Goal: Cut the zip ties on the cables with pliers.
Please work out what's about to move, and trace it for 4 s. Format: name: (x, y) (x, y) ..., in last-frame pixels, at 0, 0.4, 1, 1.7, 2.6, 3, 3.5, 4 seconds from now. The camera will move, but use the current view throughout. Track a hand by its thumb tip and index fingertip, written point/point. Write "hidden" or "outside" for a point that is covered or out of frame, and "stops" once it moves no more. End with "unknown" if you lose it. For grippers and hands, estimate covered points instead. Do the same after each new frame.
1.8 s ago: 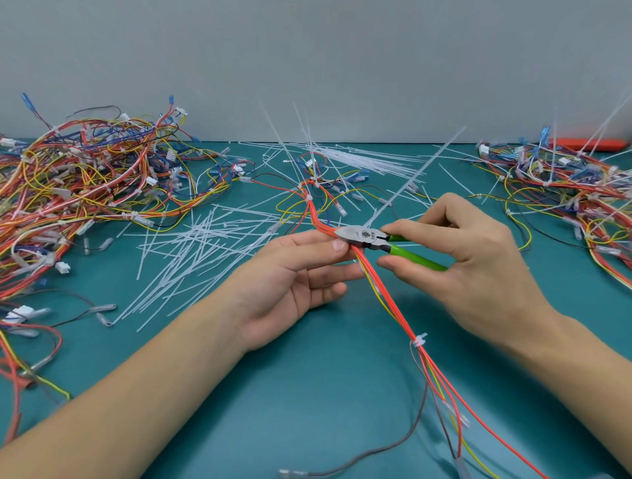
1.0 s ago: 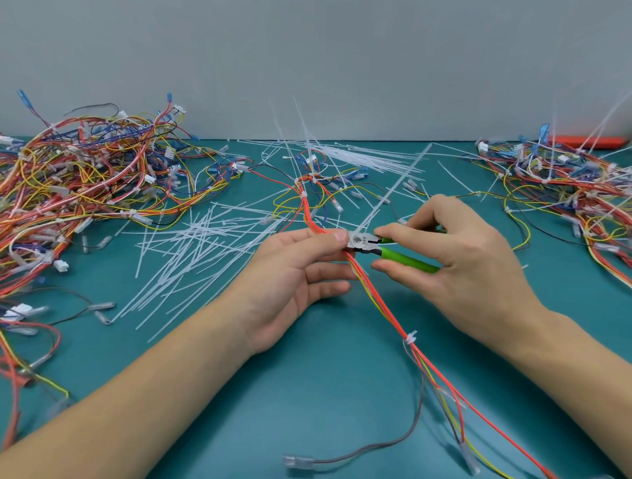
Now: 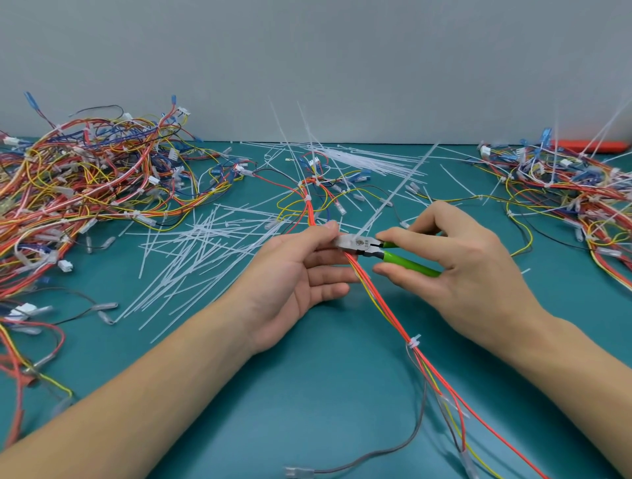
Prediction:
green-handled cutting pliers: (389, 253) (390, 253) (390, 252) (400, 246) (395, 251) (394, 249) (406, 240) (412, 254)
red and yellow zip-tied cable bundle: (359, 269) (359, 269) (362, 268) (375, 259) (368, 261) (367, 263) (360, 257) (354, 254)
left hand: (342, 226)/(360, 243) (336, 233)/(355, 242) (322, 223)/(349, 245) (336, 225)/(346, 253) (342, 230)/(362, 242) (346, 244)/(360, 248) (341, 235)/(352, 237) (337, 229)/(344, 233)
right hand: (382, 265)/(379, 234) (383, 266)/(379, 234) (382, 263)/(379, 233) (386, 255)/(376, 241) (381, 255)/(379, 249) (379, 255)/(380, 243) (393, 252)/(391, 228) (401, 231)/(398, 247)

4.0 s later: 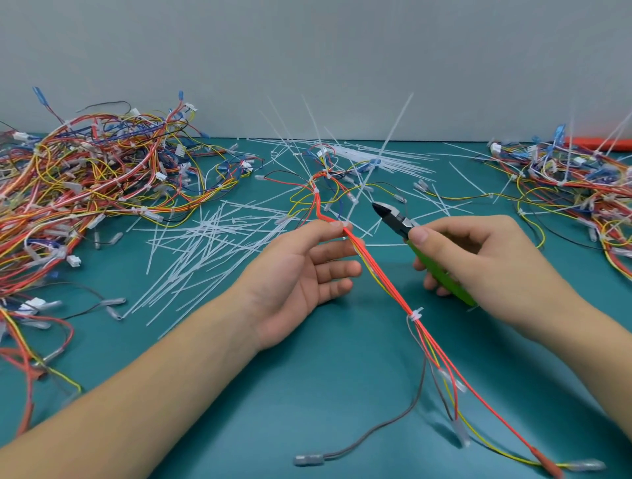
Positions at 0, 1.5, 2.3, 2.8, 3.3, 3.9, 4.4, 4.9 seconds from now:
green-handled cutting pliers: (423, 253) (416, 244) (405, 250) stops
red and yellow zip-tied cable bundle: (363, 253) (366, 259) (376, 269) stops
left hand: (346, 227)/(353, 231) (347, 234)/(362, 235) (358, 248)/(376, 246) (358, 251)/(371, 250) stops
right hand: (411, 230)/(408, 246) (404, 253)/(404, 245) (394, 261)/(393, 238) (395, 261)/(392, 240) (391, 261)/(399, 263) (389, 260)/(411, 276) (388, 262)/(390, 255) (389, 262)/(387, 248)

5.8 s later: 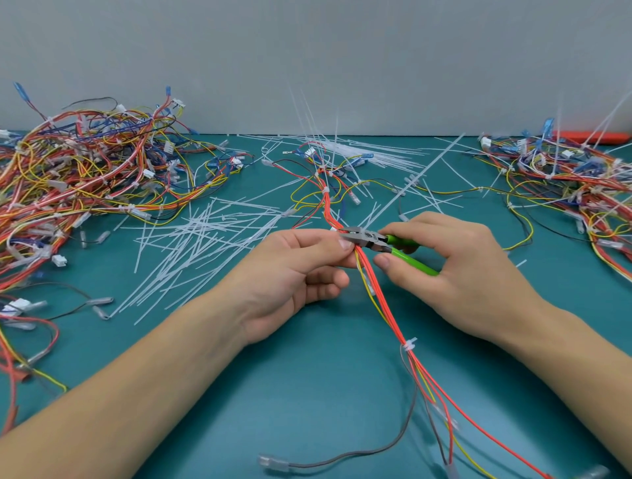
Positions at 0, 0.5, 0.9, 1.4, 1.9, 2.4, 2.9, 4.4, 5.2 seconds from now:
right hand: (383, 255)/(379, 240) (381, 252)/(395, 262) (380, 251)/(396, 261) (379, 255)/(382, 258) (381, 253)/(389, 262) (377, 257)/(377, 257) (378, 256)/(381, 260) (383, 259)/(387, 264) (373, 261)/(372, 250)

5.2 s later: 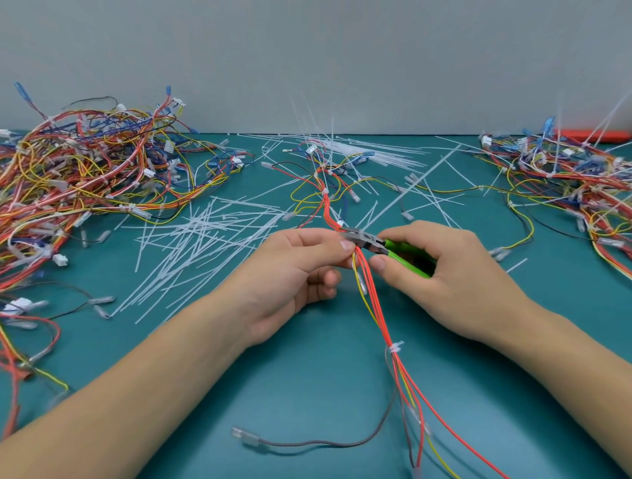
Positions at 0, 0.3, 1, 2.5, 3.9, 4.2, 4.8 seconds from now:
right hand: (374, 260)/(372, 249) (381, 255)/(381, 259) (375, 258)/(374, 247) (377, 259)/(372, 252) (377, 256)/(381, 263) (368, 252)/(379, 263) (375, 257)/(373, 255)

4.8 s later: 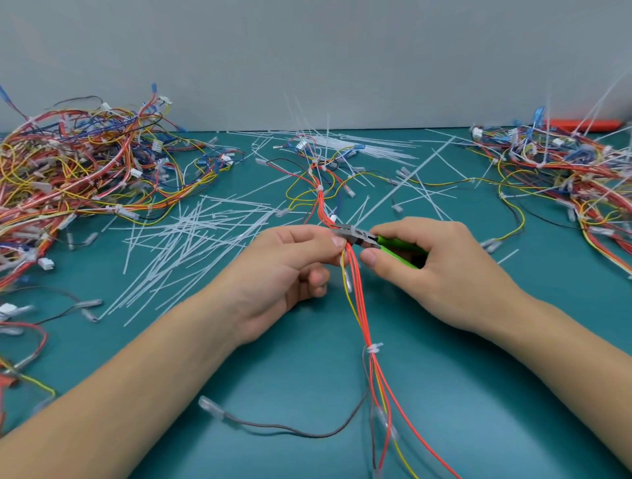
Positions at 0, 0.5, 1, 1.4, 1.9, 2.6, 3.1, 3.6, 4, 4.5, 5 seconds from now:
right hand: (366, 252)/(364, 250) (363, 247)/(370, 253) (365, 251)/(364, 241) (368, 245)/(378, 257) (366, 246)/(370, 247) (369, 248)/(376, 256) (367, 245)/(369, 243) (366, 249)/(364, 245) (362, 246)/(379, 262) (366, 246)/(366, 242) (368, 242)/(379, 257)

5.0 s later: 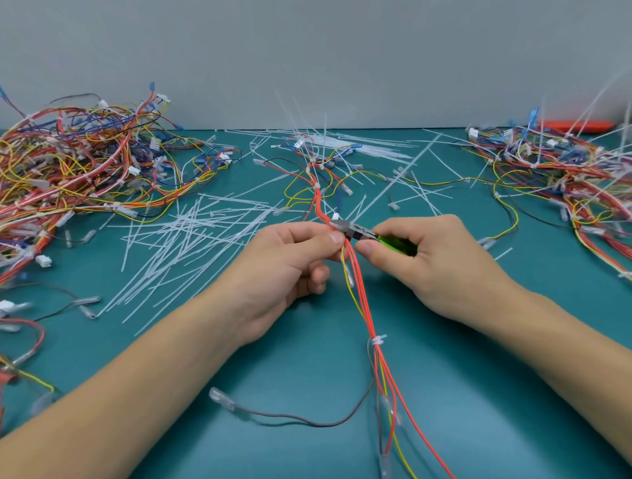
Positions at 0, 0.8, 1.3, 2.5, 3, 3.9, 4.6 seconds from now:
green-handled cutting pliers: (384, 240) (380, 239) (378, 242) (436, 230) (395, 248) (395, 253) (379, 239)
red and yellow zip-tied cable bundle: (354, 261) (349, 258) (353, 261) (348, 247) (339, 241) (336, 241) (343, 244)
left hand: (341, 240)/(347, 243) (336, 239)/(340, 240) (339, 243)/(345, 246) (329, 224)/(341, 228) (326, 217)/(332, 223) (324, 217)/(329, 220) (327, 223)/(336, 224)
right hand: (365, 241)/(376, 255) (359, 247)/(360, 243) (360, 245)/(360, 246) (412, 180)/(391, 218) (398, 227)/(335, 255) (386, 230)/(338, 245) (371, 258)/(351, 229)

